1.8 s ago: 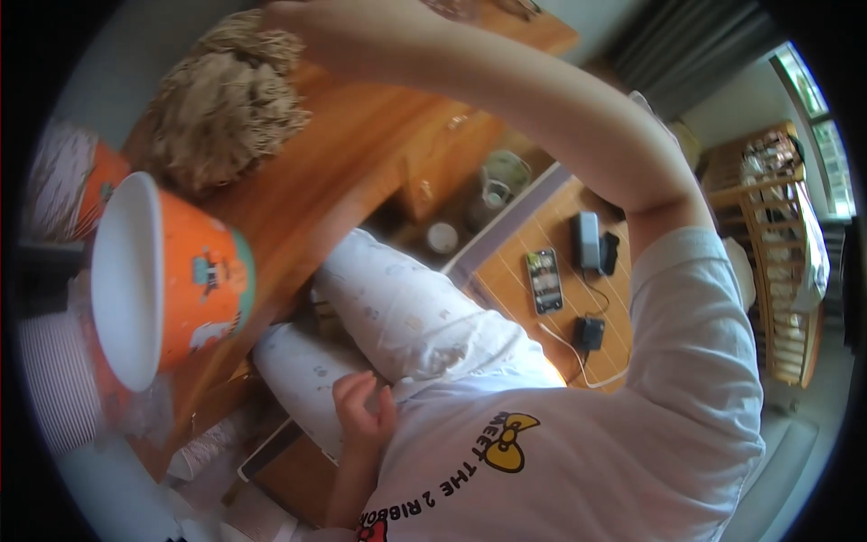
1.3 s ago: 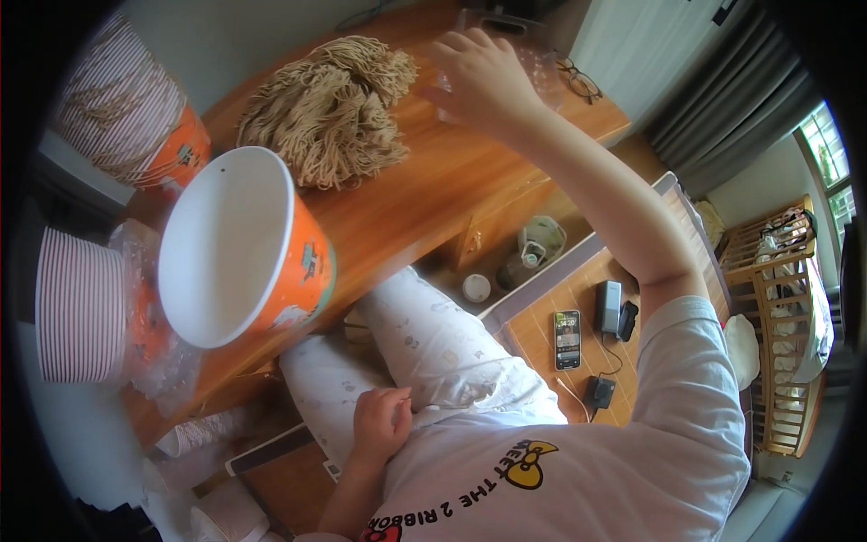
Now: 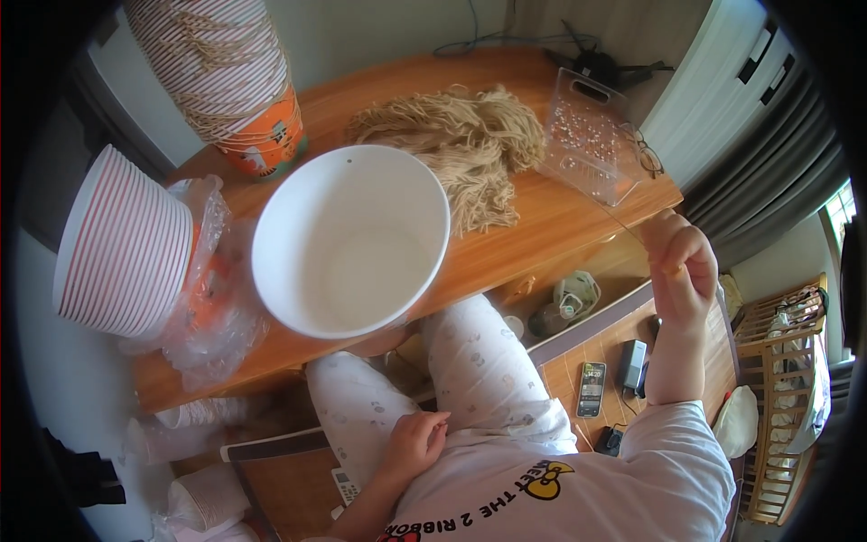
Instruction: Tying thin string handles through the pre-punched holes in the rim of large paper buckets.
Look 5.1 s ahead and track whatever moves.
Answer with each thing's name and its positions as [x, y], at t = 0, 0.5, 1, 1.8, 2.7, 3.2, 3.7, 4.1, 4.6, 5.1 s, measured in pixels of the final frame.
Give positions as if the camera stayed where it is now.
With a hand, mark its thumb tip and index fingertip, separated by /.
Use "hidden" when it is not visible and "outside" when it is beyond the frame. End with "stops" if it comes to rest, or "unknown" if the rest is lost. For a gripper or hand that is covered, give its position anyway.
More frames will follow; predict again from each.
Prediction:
thin tan string: [607, 211] [564, 224] [561, 250] [458, 358] [420, 410] [370, 348] [378, 321] [389, 331] [355, 339] [368, 332]
left hand: [443, 428]/[445, 416] [528, 248]/[488, 200] [467, 116]/[448, 119] [453, 366]/[473, 348] [417, 411]/[426, 415] [364, 361]/[375, 367] [360, 331]/[383, 347] [373, 331]/[386, 333] [371, 347]/[368, 333] [378, 349]/[374, 351]
right hand: [668, 268]/[664, 266] [607, 277]/[606, 274] [621, 404]/[615, 414] [460, 363]/[458, 353] [428, 417]/[423, 389] [447, 331]/[437, 365] [427, 397]/[430, 337] [350, 381]/[331, 290] [389, 344]/[357, 315] [399, 366]/[403, 357]

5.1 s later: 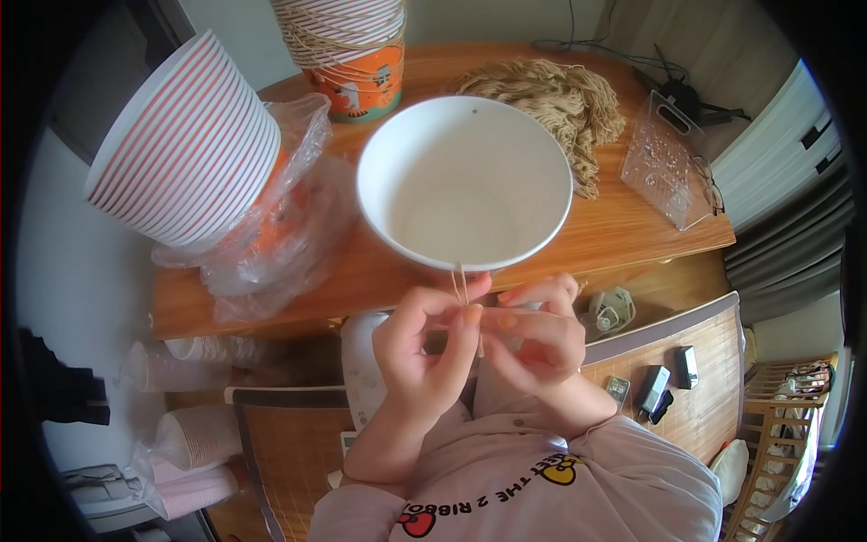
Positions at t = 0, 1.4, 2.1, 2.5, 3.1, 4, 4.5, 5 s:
thin tan string: [462, 290] [455, 302] [451, 303] [451, 309] [448, 298] [420, 291] [421, 285] [428, 285]
left hand: [472, 309]/[462, 310] [446, 321]/[445, 314] [447, 324]/[445, 317] [447, 328]/[440, 316] [449, 324]/[443, 310] [417, 313]/[403, 306] [418, 325]/[405, 316] [421, 321]/[407, 312]
right hand: [480, 332]/[498, 321] [465, 345]/[469, 334] [471, 347]/[484, 307] [471, 330]/[476, 319] [469, 324]/[472, 318] [437, 320]/[448, 283] [427, 321]/[437, 281] [438, 313]/[442, 298]

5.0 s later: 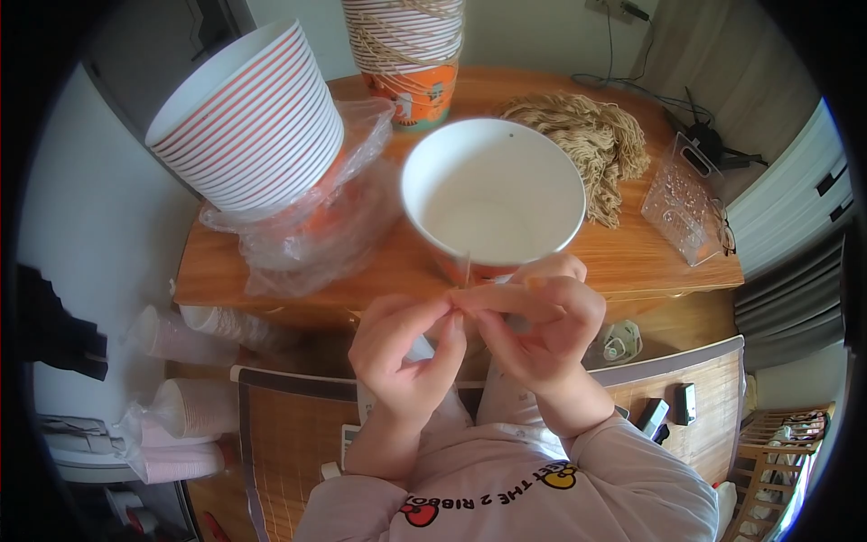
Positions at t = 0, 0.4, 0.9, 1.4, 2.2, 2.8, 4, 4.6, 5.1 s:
left hand: [453, 315]/[443, 303] [455, 315]/[449, 307] [452, 316]/[450, 308] [447, 308]/[444, 304] [457, 310]/[445, 300] [467, 320]/[458, 306] [453, 301]/[456, 287] [465, 299]/[467, 289] [471, 301]/[470, 296]
right hand: [471, 307]/[480, 291] [469, 307]/[494, 285] [468, 316]/[468, 292] [476, 314]/[479, 295] [486, 309]/[517, 291] [489, 314]/[529, 291] [483, 312]/[516, 286] [482, 304]/[505, 289] [487, 316]/[498, 293]

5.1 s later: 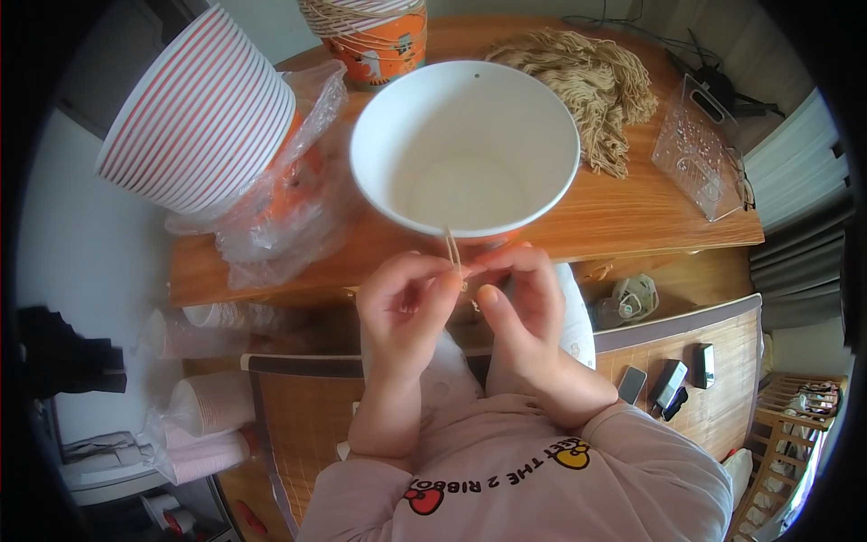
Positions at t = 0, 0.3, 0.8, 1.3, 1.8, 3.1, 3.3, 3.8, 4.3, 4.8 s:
orange paper bucket with white inside: [465, 154] [465, 154] [465, 154] [465, 154] [465, 154] [465, 154] [465, 154] [489, 208] [482, 364] [544, 198]
thin tan string: [455, 262] [452, 261] [448, 279] [451, 273] [442, 270] [460, 315] [462, 314] [524, 363] [508, 314] [600, 206]
left hand: [454, 276]/[453, 270] [450, 273]/[449, 267] [419, 258]/[429, 265] [430, 270]/[443, 265] [447, 282]/[450, 279] [430, 253]/[469, 253] [438, 278]/[436, 246] [394, 275]/[398, 193] [337, 255]/[386, 210] [442, 393]/[465, 405]
right hand: [476, 290]/[486, 263] [458, 296]/[462, 280] [487, 287]/[475, 269] [477, 296]/[465, 289] [486, 298]/[479, 294] [472, 384]/[475, 378] [471, 395]/[475, 387] [629, 465]/[617, 458] [667, 323]/[639, 337] [620, 354]/[611, 350]

